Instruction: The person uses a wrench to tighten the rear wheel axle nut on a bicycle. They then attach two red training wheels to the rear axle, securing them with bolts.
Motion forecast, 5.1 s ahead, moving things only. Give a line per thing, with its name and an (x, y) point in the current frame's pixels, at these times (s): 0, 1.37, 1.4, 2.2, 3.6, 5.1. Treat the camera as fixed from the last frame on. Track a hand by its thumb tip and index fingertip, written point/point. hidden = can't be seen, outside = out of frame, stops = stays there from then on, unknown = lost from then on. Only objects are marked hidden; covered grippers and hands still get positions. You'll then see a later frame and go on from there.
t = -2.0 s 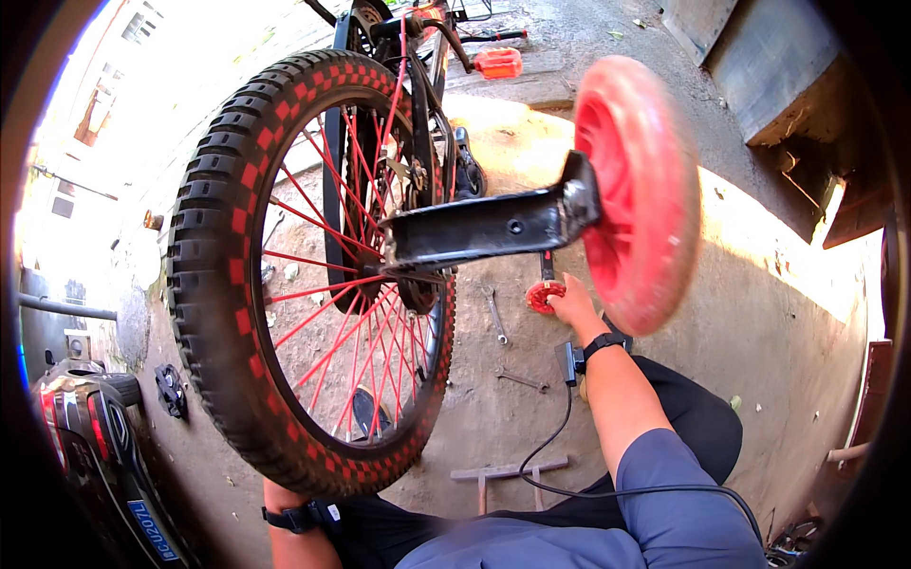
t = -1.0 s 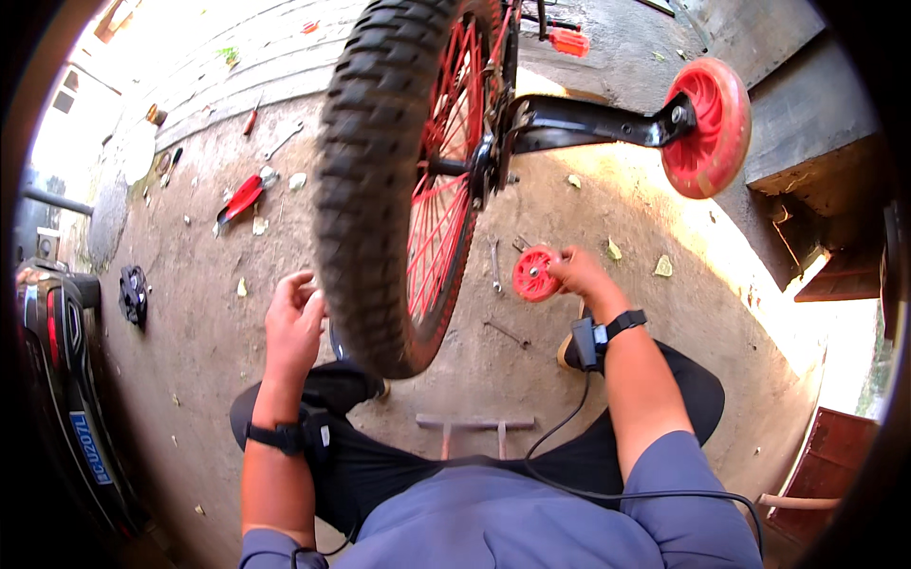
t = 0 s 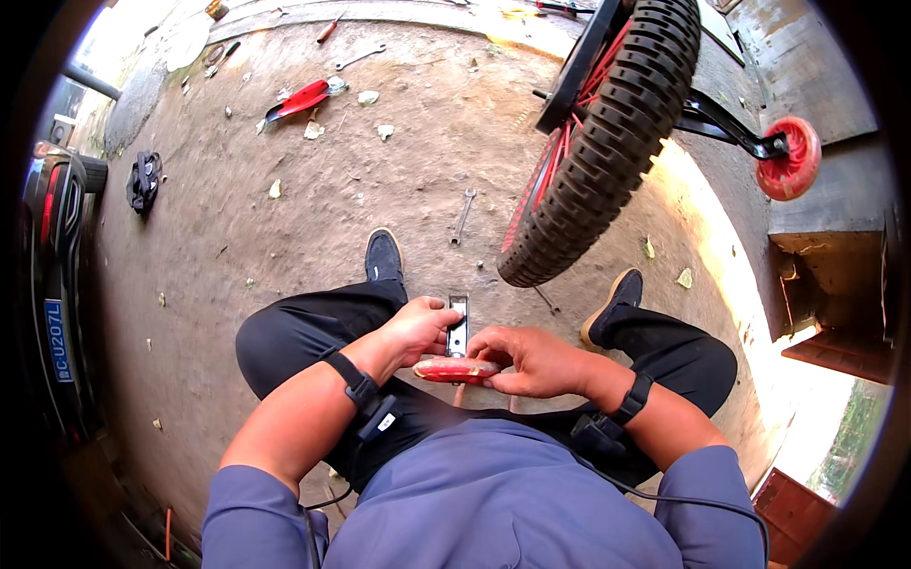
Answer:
red training wheel with black bracket: (455, 363) (411, 321) (411, 319) (418, 317) (407, 440) (699, 360)
small silver axle nut: (480, 265) (480, 265) (480, 265) (480, 287) (369, 328) (351, 310)
left hand: (459, 310)/(455, 310) (379, 246)/(408, 259) (376, 245)/(408, 259) (408, 246)/(428, 262) (427, 392)/(450, 387) (361, 325)/(365, 291)
right hand: (493, 385)/(473, 357) (481, 301)/(484, 273) (480, 300)/(483, 273) (482, 294)/(483, 291) (427, 352)/(394, 346) (625, 396)/(580, 230)

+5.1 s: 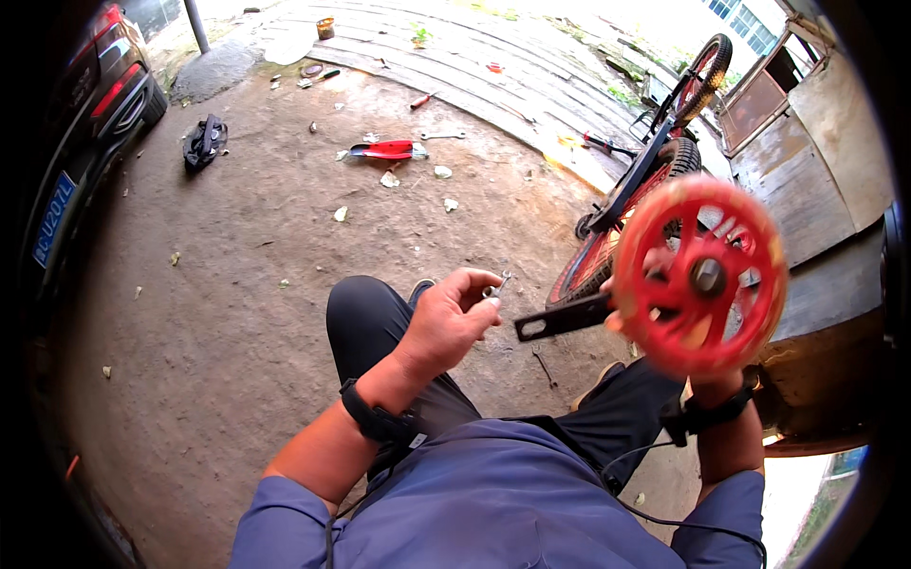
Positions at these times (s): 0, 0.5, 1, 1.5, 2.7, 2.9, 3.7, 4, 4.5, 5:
red training wheel with black bracket: (692, 280) (678, 69) (634, 66) (596, 83) (584, 115) (587, 122) (599, 120) stops
small silver axle nut: (490, 292) (514, 215) (548, 202) (573, 212) (585, 220) (585, 222) (594, 222) (595, 222) (593, 216) (591, 214)
left hand: (494, 303)/(497, 284) (518, 213)/(518, 212) (550, 201)/(549, 199) (577, 213)/(576, 213) (584, 222)/(589, 220) (585, 222)/(590, 220) (591, 224)/(593, 222) (591, 224)/(596, 221) (590, 213)/(590, 218) (592, 210)/(595, 210)
right hand: (671, 291)/(649, 244) (670, 122)/(663, 102) (635, 89)/(633, 77) (606, 113)/(610, 106) (595, 150)/(608, 143) (600, 158)/(613, 147) (611, 158)/(620, 151) stops

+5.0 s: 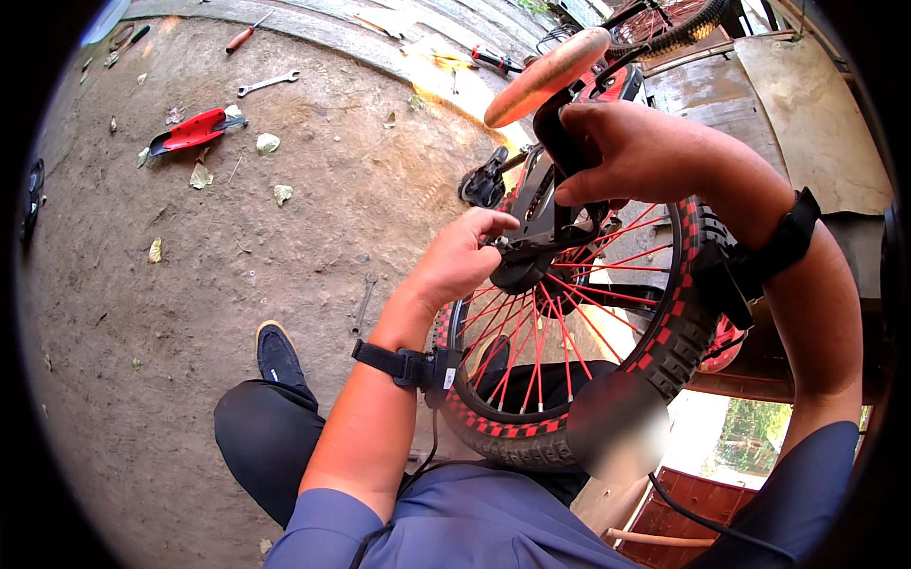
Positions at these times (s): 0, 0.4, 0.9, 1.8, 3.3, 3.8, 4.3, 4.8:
red training wheel with black bracket: (548, 100) (551, 102) (548, 100) (557, 104) (556, 103) (553, 131) stops
left hand: (503, 238)/(505, 228) (501, 239)/(502, 233) (504, 235)/(499, 236) (499, 246)/(498, 238) (504, 245)/(500, 242) (506, 246)/(502, 239) (506, 245)/(502, 242) (509, 246)/(502, 247)
right hand: (566, 200)/(580, 162) (566, 200)/(577, 162) (567, 199)/(575, 161) (571, 204)/(578, 167) (573, 211)/(574, 166) (568, 238)/(569, 196) stops

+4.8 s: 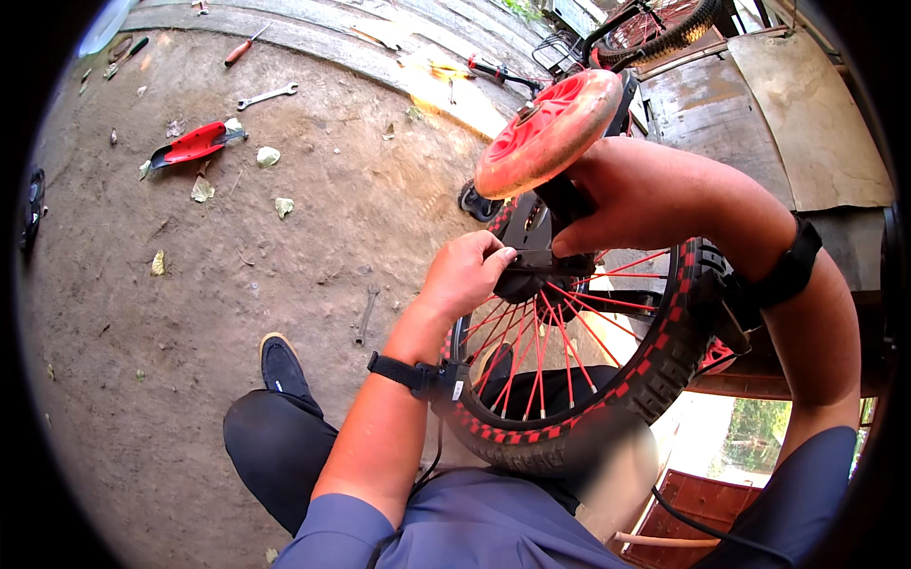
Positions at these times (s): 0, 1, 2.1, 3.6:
right hand: (568, 247)/(570, 205) (577, 253)/(552, 210) (577, 250)/(555, 207) (565, 269)/(561, 211)

